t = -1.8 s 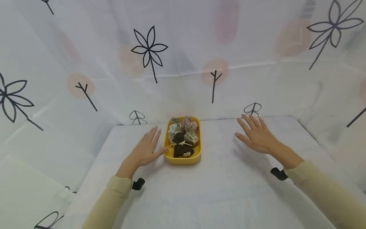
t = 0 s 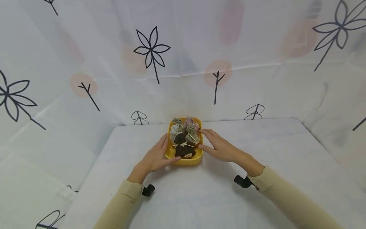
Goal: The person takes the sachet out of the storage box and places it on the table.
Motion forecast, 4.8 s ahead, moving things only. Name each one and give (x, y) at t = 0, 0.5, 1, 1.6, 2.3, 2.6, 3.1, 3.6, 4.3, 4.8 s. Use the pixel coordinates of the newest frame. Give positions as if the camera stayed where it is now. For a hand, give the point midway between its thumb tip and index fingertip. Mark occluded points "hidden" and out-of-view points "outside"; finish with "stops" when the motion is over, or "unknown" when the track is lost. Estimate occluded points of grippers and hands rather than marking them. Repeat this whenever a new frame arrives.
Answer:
dark brown sachet: (184, 148) (184, 148) (182, 148) (183, 149) (184, 145) (187, 141) (194, 139) (204, 136) (222, 133) (235, 127)
right hand: (204, 139) (195, 142) (190, 144) (189, 147) (192, 143) (195, 139) (203, 137) (213, 134) (231, 130) (245, 124)

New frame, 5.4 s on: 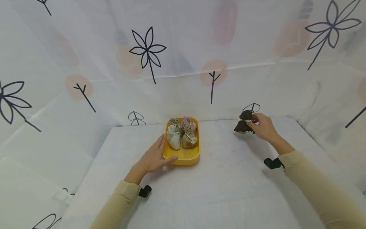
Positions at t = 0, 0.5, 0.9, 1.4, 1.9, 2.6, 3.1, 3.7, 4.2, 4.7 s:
dark brown sachet: (245, 124) (250, 126) (251, 128) stops
right hand: (255, 120) (262, 122) (262, 124) (264, 126) (259, 129) (236, 133) (219, 135) (201, 136) (195, 133) (193, 136)

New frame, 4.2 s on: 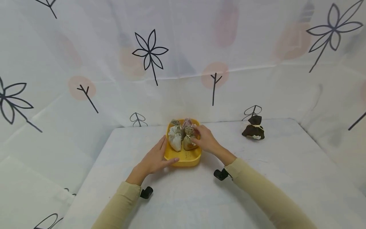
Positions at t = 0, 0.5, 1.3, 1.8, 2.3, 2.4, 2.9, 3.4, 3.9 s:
tan burlap sachet: (189, 141) (189, 141) (187, 141) (192, 136) (200, 135) (203, 134) (217, 133) (227, 131) (232, 131)
right hand: (196, 134) (194, 137) (193, 136) (198, 132) (207, 130) (210, 130) (224, 127) (235, 126) (240, 126)

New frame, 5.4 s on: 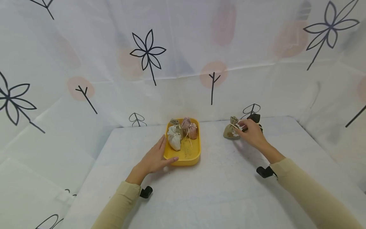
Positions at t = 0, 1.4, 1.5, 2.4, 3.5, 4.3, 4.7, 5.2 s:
white sachet: (174, 139) (174, 139) (174, 139) (174, 140) (175, 140) (176, 138) (181, 136) (195, 136)
right hand: (243, 127) (202, 137) (198, 138) (182, 135) (180, 137) (182, 135) (189, 134) (204, 132)

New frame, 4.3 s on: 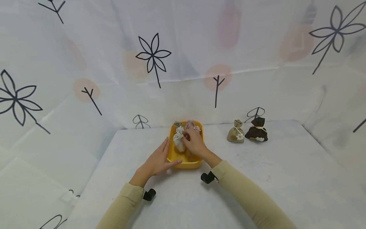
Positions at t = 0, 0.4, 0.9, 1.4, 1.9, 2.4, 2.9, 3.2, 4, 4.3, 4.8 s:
white sachet: (180, 140) (186, 138) (199, 138) (221, 140) (237, 146) (240, 148) (240, 148) (241, 142) stops
right hand: (186, 137) (193, 136) (208, 135) (230, 138) (246, 142) (250, 143) (251, 145) (246, 147) (216, 138) (207, 132) (201, 127)

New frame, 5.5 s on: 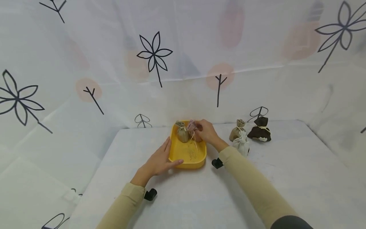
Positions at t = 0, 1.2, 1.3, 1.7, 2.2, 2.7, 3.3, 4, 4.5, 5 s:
pink sachet: (195, 131) (197, 129) (198, 129) (202, 133) (208, 139) (223, 148) (247, 150) (259, 150) (263, 147) (261, 144)
right hand: (201, 128) (204, 125) (205, 126) (208, 129) (215, 136) (232, 145) (259, 148) (270, 146) (274, 142) (271, 139)

